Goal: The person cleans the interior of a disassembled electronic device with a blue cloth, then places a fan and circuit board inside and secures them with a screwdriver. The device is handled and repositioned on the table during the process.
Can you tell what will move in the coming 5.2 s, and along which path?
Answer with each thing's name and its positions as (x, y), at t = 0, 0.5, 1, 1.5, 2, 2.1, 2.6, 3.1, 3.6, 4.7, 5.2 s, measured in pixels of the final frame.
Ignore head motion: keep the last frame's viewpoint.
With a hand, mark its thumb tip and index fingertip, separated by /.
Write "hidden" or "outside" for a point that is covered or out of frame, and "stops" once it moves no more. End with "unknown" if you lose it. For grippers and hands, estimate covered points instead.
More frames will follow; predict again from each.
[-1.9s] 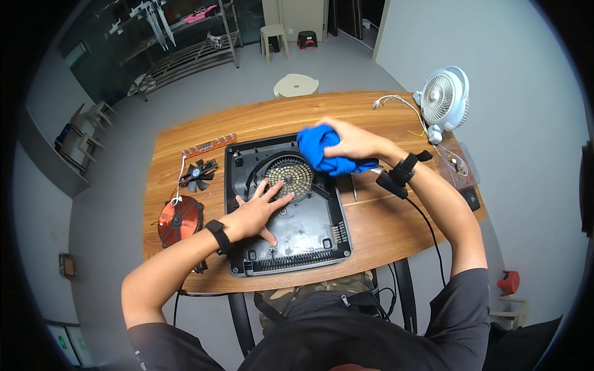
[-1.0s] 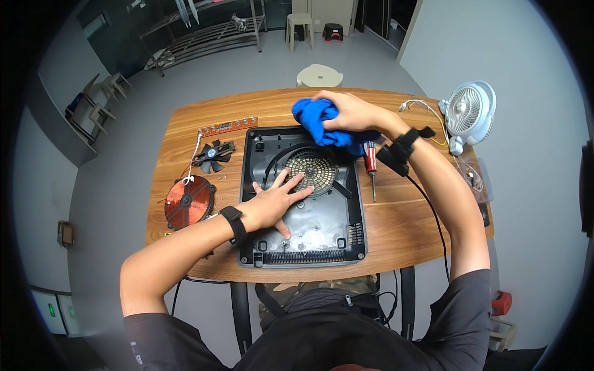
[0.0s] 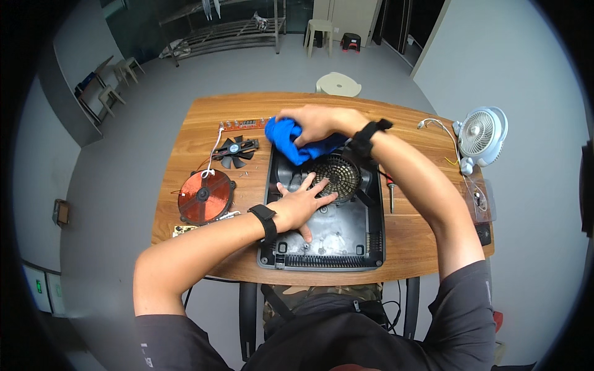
blue cloth: (297, 141) (289, 151) (287, 151) (286, 157) (286, 156) (289, 155) (296, 157) (295, 174) (305, 171) (307, 193) (301, 193)
right hand: (297, 147)/(277, 119) (291, 156)/(269, 134) (288, 153)/(267, 130) (291, 160)/(269, 135) (292, 164)/(279, 136) (294, 164)/(280, 138) (306, 159)/(278, 144) (296, 191)/(272, 168) (313, 169)/(288, 150) (292, 214)/(284, 207) (293, 207)/(277, 195)

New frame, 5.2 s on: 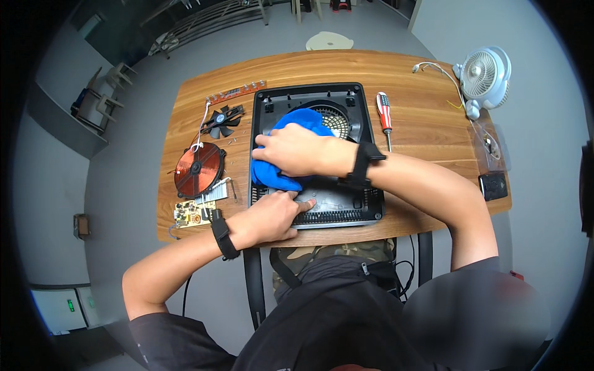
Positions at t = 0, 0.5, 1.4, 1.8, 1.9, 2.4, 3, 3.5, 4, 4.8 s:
blue cloth: (288, 149) (308, 151) (354, 166) (349, 172) (349, 172) (329, 169) (287, 180) (276, 195) (279, 200) (302, 197)
left hand: (291, 230)/(311, 202) (290, 230)/(311, 201) (292, 228)/(313, 199) (310, 227)/(308, 197) (306, 220)/(305, 194) (291, 211)/(297, 191) (257, 162)/(240, 156) (259, 162)/(244, 168) (258, 164)/(243, 168) (262, 163)/(248, 172)
right hand: (281, 165)/(263, 155) (302, 168)/(290, 169) (360, 179)/(341, 177) (356, 190)/(331, 185) (356, 191)/(331, 185) (329, 189)/(311, 179) (290, 192)/(269, 173) (271, 226)/(252, 200) (270, 224)/(259, 201) (302, 225)/(280, 205)

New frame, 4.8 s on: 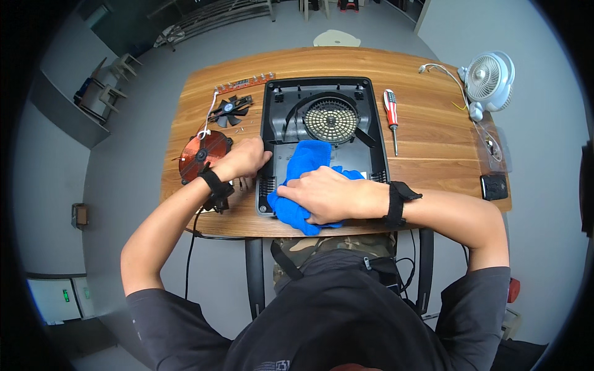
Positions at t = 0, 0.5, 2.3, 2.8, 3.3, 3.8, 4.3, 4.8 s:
blue cloth: (309, 185) (317, 189) (421, 140) (439, 140) (441, 142) (440, 143) (450, 152) (470, 146)
black plastic cooker bottom casing: (322, 147) (321, 146) (321, 149) (324, 146) (323, 145) (321, 140) (305, 124) (257, 104)
left hand: (269, 152)/(254, 160) (266, 152)/(251, 154) (266, 152)/(251, 157) (350, 127)/(327, 119) (383, 129)/(353, 123) (379, 114)/(348, 120) (317, 57)/(307, 75) (239, 33)/(247, 56)
right hand: (308, 215)/(287, 193) (311, 209)/(284, 194) (417, 145)/(403, 127) (427, 150)/(427, 128) (421, 157)/(423, 131) (419, 156)/(421, 129) (426, 152)/(422, 124) (333, 113)/(336, 111)

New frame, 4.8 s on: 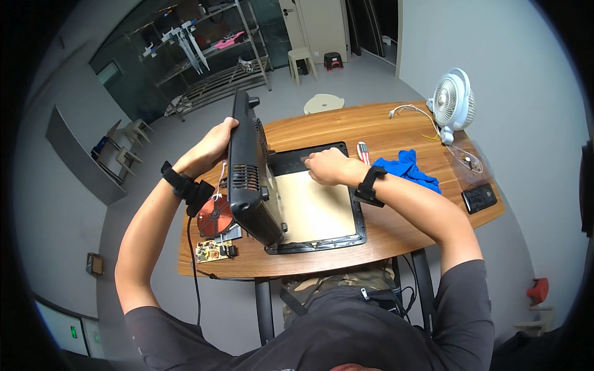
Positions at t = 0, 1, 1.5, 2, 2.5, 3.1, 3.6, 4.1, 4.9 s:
blue cloth: (406, 173) (406, 173) (406, 173) (406, 173) (406, 173) (406, 173) (383, 175) (304, 129) (293, 141)
black plastic cooker bottom casing: (253, 172) (307, 170) (300, 185) (303, 187) (313, 195) stops
left hand: (234, 120)/(242, 136) (259, 142)/(272, 149) (258, 166)/(266, 176) (266, 168)/(259, 182) (280, 176)/(264, 184) (280, 179)/(262, 184) (298, 202)/(288, 172) (304, 216)/(293, 177) (308, 217)/(296, 181)
right hand: (316, 172)/(319, 170) (340, 156)/(341, 160) (328, 162)/(338, 168) (324, 158)/(334, 169) (333, 168)/(345, 176) (350, 169)/(363, 163) (396, 189)/(398, 167) (315, 135)/(318, 117) (302, 150)/(308, 144)

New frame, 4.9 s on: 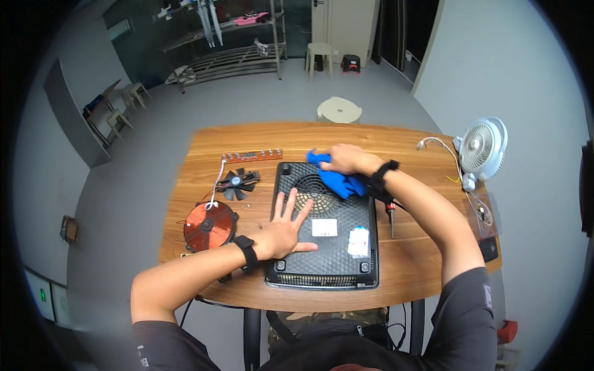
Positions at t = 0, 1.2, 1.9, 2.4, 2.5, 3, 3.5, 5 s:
blue cloth: (340, 176) (284, 163) (292, 176) (325, 181) (337, 180) (362, 192) (376, 212) (405, 277)
right hand: (322, 166)/(327, 159) (277, 162)/(278, 155) (285, 191)/(284, 181) (316, 180)/(315, 170) (326, 176)/(328, 167) (352, 187)/(354, 174) (363, 211)/(355, 198) (351, 251)/(345, 231)

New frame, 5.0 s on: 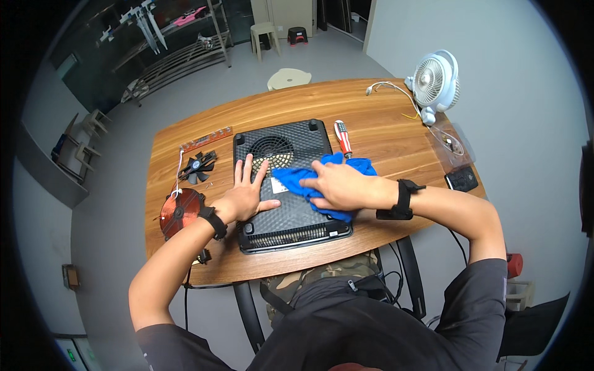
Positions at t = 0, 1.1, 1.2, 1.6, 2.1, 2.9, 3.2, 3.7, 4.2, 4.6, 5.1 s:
blue cloth: (325, 185) (291, 174) (285, 178) (252, 191) (256, 173) (266, 204) (268, 210) (296, 209) (301, 211) (321, 205) (340, 201)
left hand: (279, 206)/(264, 162) (290, 242)/(284, 205) (292, 244)/(289, 207) (298, 255)/(298, 213) (297, 262)/(300, 214) (259, 191)/(263, 154) (260, 189)/(265, 153) unknown
right hand: (314, 202)/(305, 185) (275, 188)/(266, 175) (269, 195)/(259, 182) (254, 227)/(245, 229) (248, 192)/(237, 201) (252, 245)/(244, 248) (267, 256)/(269, 250) (288, 251)/(274, 249) (298, 253)/(295, 248) (330, 240)/(320, 239) (349, 222)/(334, 218)

